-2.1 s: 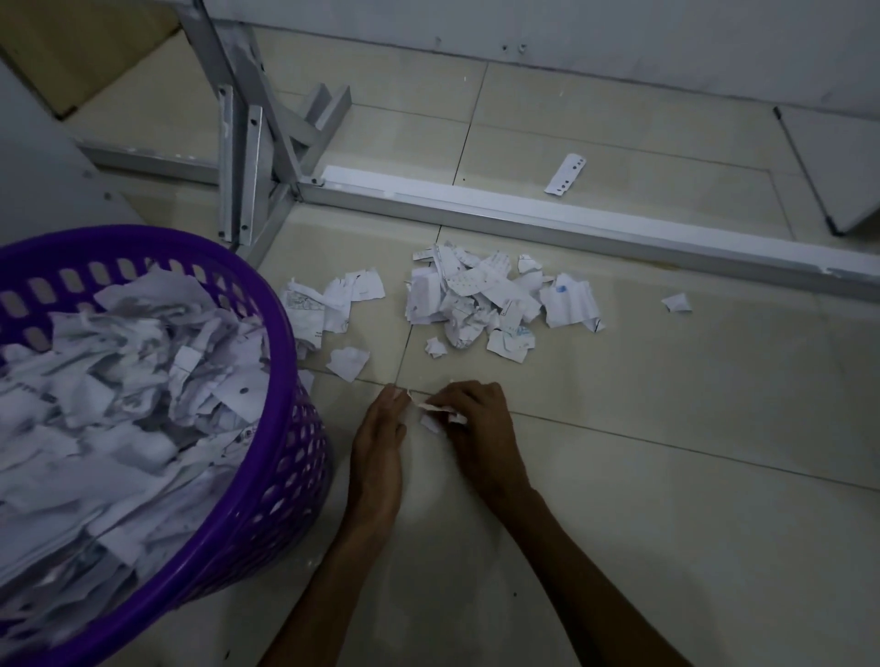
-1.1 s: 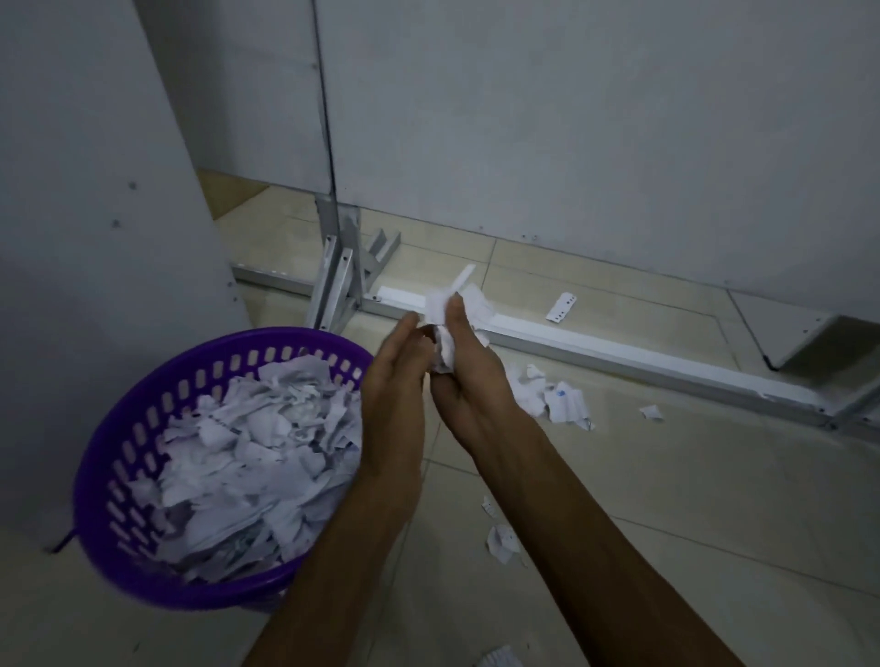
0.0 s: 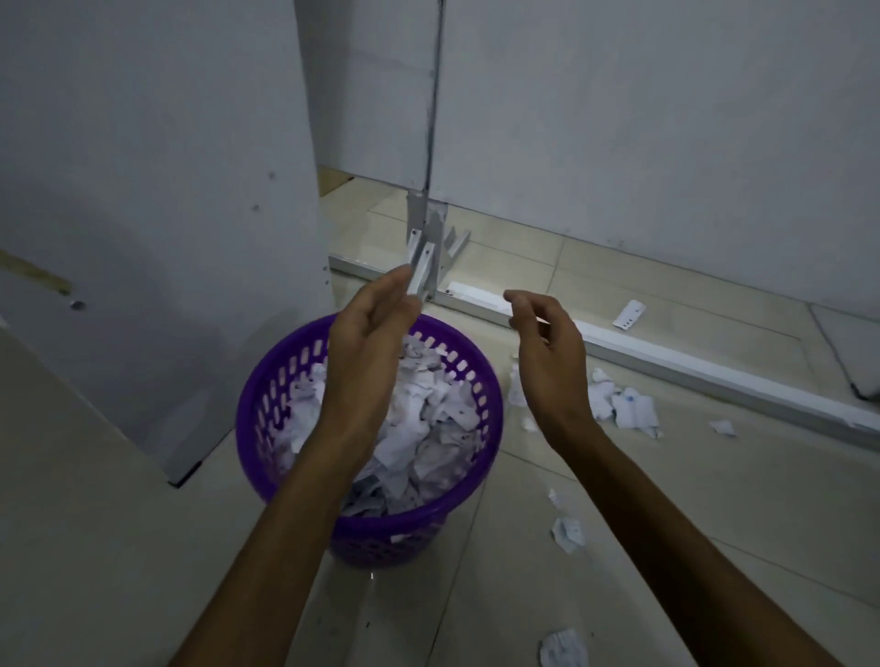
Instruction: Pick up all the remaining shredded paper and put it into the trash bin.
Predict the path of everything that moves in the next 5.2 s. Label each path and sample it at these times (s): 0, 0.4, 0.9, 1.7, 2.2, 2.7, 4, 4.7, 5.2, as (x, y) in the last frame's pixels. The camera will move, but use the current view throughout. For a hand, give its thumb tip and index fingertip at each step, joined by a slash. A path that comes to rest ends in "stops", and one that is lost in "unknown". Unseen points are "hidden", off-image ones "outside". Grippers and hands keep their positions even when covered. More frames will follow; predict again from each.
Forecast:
purple plastic wastebasket: (374, 433) (374, 433) (374, 433) (374, 433) (374, 433) (374, 433) (398, 430) (638, 445) (806, 504)
few small paper scraps: (567, 532) (567, 532) (567, 532) (549, 529) (552, 534) (600, 448) hidden hidden hidden
left hand: (413, 295)/(407, 263) (620, 418)/(605, 384) (538, 521)/(538, 503) (543, 550)/(533, 521) (554, 540)/(545, 522) (587, 448)/(590, 430) (328, 342)/(317, 325) (672, 360)/(629, 324) (872, 397)/(859, 377)
right hand: (522, 300)/(509, 293) (560, 497)/(566, 451) (552, 600)/(574, 496) (556, 534)/(550, 521) (562, 529)/(555, 527) (605, 448)/(600, 436) (480, 354)/(475, 357) (855, 396)/(789, 406) outside

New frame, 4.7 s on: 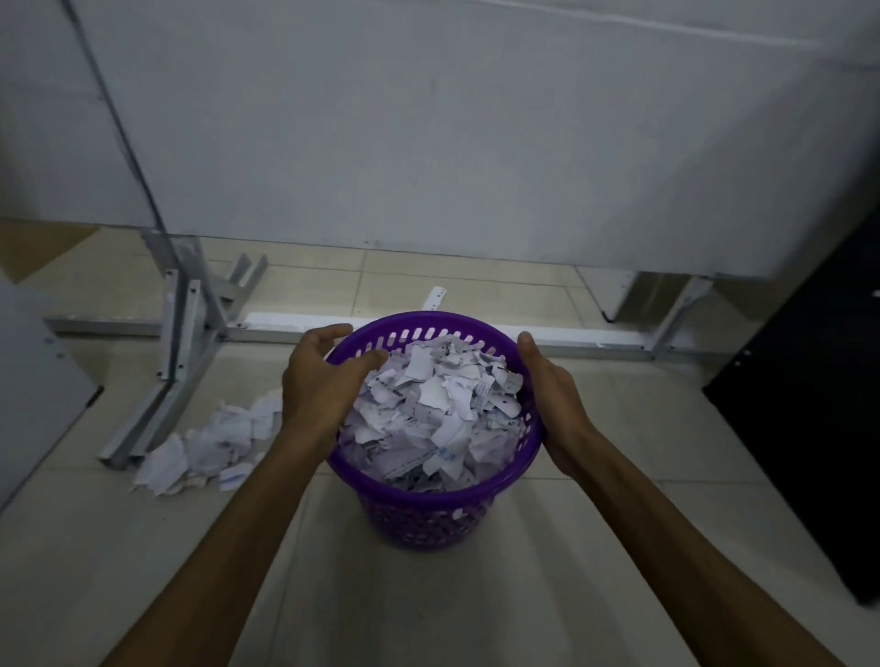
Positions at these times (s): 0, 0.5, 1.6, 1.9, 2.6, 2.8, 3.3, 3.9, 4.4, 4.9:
purple plastic wastebasket: (433, 424) (595, 412) (614, 406) stops
pile of torn paper with blue logo: (213, 447) (213, 447) (213, 447) (213, 447) (212, 449) (205, 456) (209, 469) (255, 444) (421, 346) (591, 358)
left hand: (386, 350)/(350, 325) (550, 333)/(541, 320) (352, 341)/(324, 320) (225, 406)/(190, 390) (173, 468)/(138, 453) (172, 473)/(155, 454) (163, 498)/(162, 480) (225, 432)/(220, 417) (393, 351)/(374, 309) (565, 339)/(558, 311)
right hand: (523, 339)/(493, 359) (696, 353)/(654, 369) (427, 331)/(441, 306) (306, 406)/(329, 380) (199, 425)/(235, 396) (174, 451)/(206, 401) (188, 477)/(189, 450) (247, 421)/(255, 426) (408, 327)/(418, 313) (586, 329)/(602, 320)

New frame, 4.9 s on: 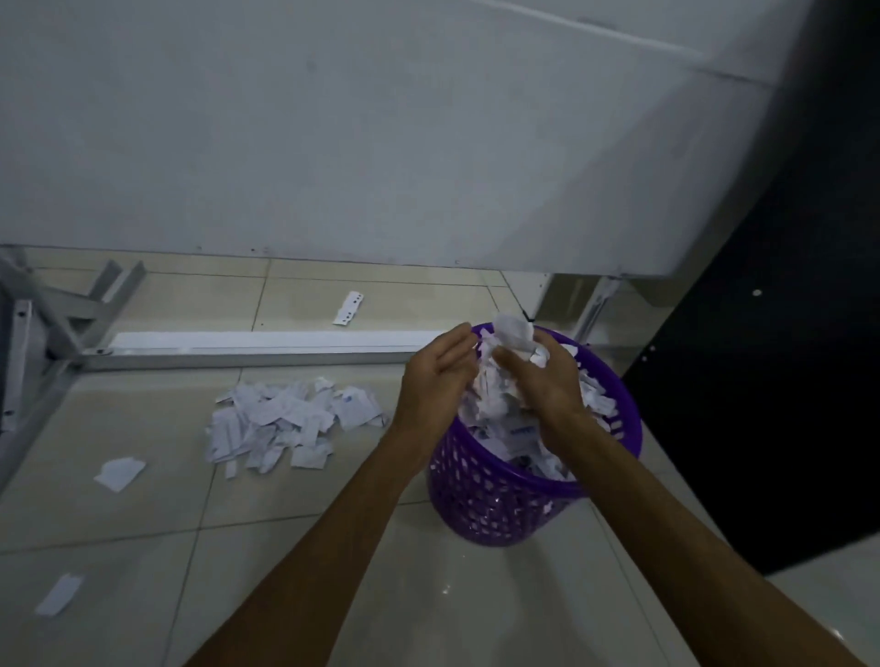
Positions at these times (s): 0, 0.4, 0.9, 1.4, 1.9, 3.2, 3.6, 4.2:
couple of white paper scraps: (120, 473) (120, 473) (120, 473) (120, 473) (120, 473) (54, 522) (33, 527) (24, 552)
left hand: (473, 359)/(466, 326) (459, 386)/(429, 342) (454, 390)/(427, 362) (427, 386)/(417, 373) (235, 425)/(240, 410) (15, 579)/outside (12, 584)/(8, 549) outside
right hand: (497, 344)/(514, 332) (497, 359)/(501, 329) (470, 440)/(469, 406) (505, 372)/(495, 357) (300, 388)/(289, 378) (53, 558)/(78, 516) (40, 546)/(53, 502) (18, 525)/(5, 511)

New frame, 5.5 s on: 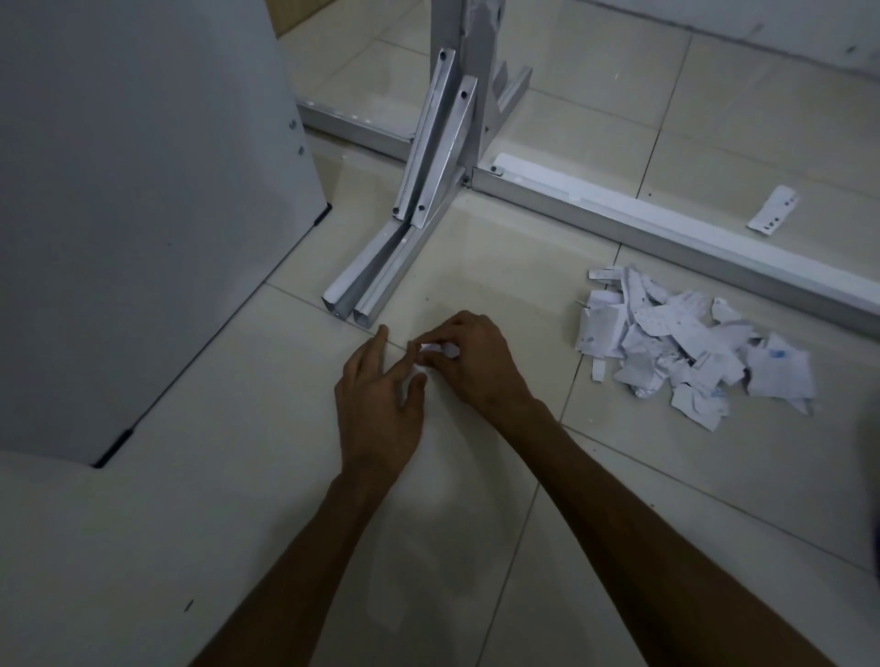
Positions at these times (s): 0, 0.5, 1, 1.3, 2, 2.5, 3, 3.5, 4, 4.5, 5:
couple of white paper scraps: (437, 352) (424, 358) (651, 338) outside hidden hidden hidden hidden hidden hidden hidden
left hand: (423, 372)/(413, 345) (418, 376)/(403, 344) (508, 358)/(506, 307) outside outside (797, 377)/(790, 374) (545, 444)/(554, 439) (536, 469)/(539, 460) (485, 490)/(500, 487) (469, 483)/(489, 490) (489, 472)/(509, 485)
right hand: (418, 347)/(417, 346) (425, 358)/(419, 359) (622, 315)/(608, 321) outside outside outside (602, 537)/(589, 513) (584, 556)/(573, 546) outside outside (544, 614)/(533, 601)

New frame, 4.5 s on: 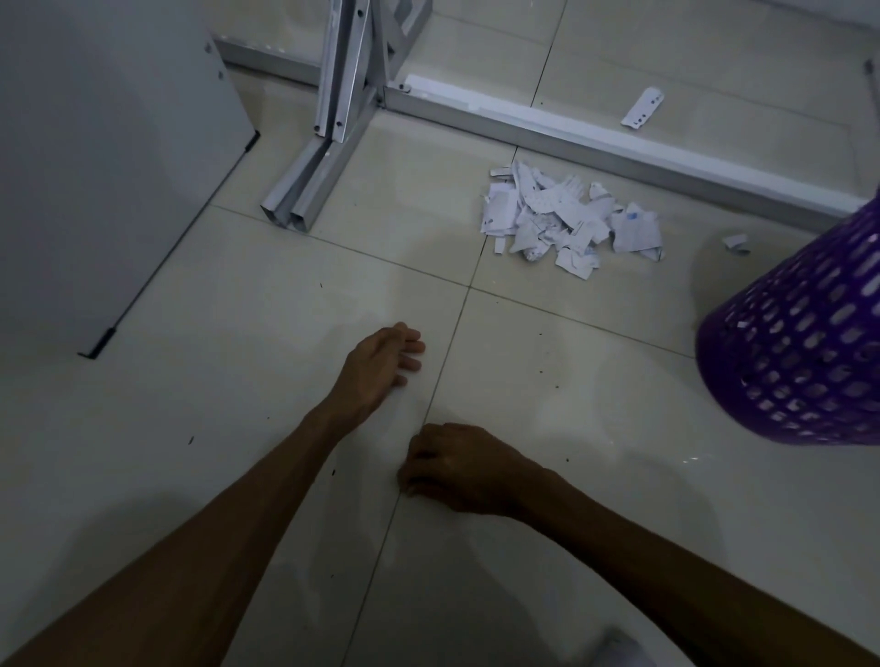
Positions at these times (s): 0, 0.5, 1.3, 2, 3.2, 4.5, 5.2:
large pile of torn paper: (561, 217) (561, 217) (561, 217) (561, 217) (545, 207) (811, 62) outside
left hand: (398, 327)/(417, 337) (408, 310)/(429, 327) outside (808, 105)/(791, 101) (538, 207)/(527, 180) (781, 55)/(769, 15) outside
right hand: (412, 485)/(404, 475) (455, 395)/(450, 395) outside outside (516, 222)/(563, 177) (822, 47)/(848, 28) outside

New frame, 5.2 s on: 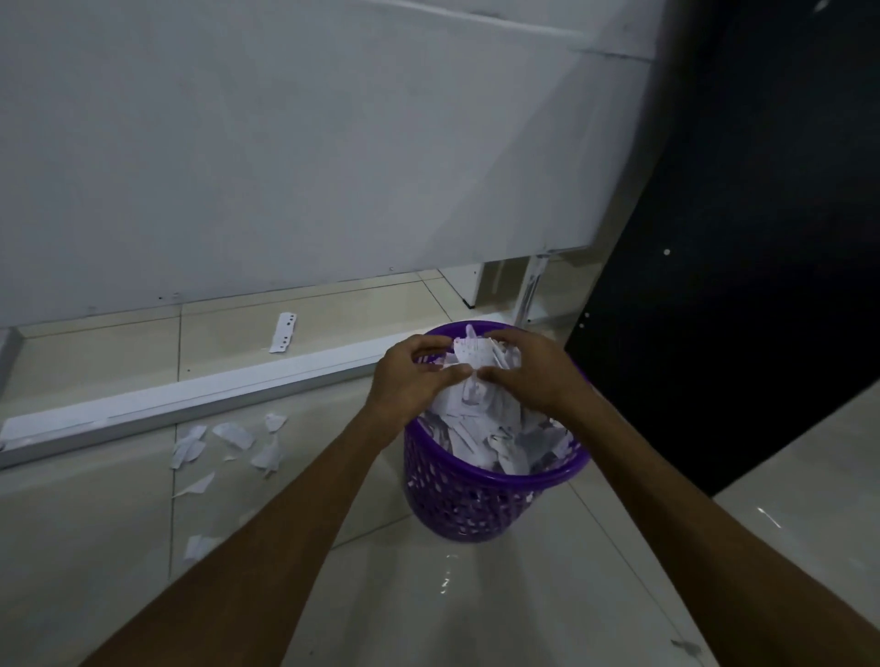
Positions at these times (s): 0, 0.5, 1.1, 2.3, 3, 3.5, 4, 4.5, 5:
large pile of torn paper: (476, 366) (485, 386) (481, 397) hidden hidden hidden hidden hidden hidden
small bunch of paper scraps: (224, 461) (224, 461) (224, 461) (224, 461) (145, 473) (147, 475) (157, 484) (161, 489) (166, 493)
left hand: (470, 366)/(448, 338) (448, 379)/(444, 343) (449, 375)/(445, 349) (175, 485)/(172, 463) (151, 470)/(149, 455) (187, 446)/(207, 441) (176, 461)/(206, 468) (163, 475)/(196, 478) (136, 488)/(170, 485)
right hand: (478, 367)/(490, 331) (450, 390)/(458, 344) (446, 414)/(448, 391) (213, 570)/(290, 473) (199, 474)/(260, 417) (184, 485)/(214, 443) (195, 549)/(235, 453) (177, 513)/(215, 470) (219, 502)/(212, 496)

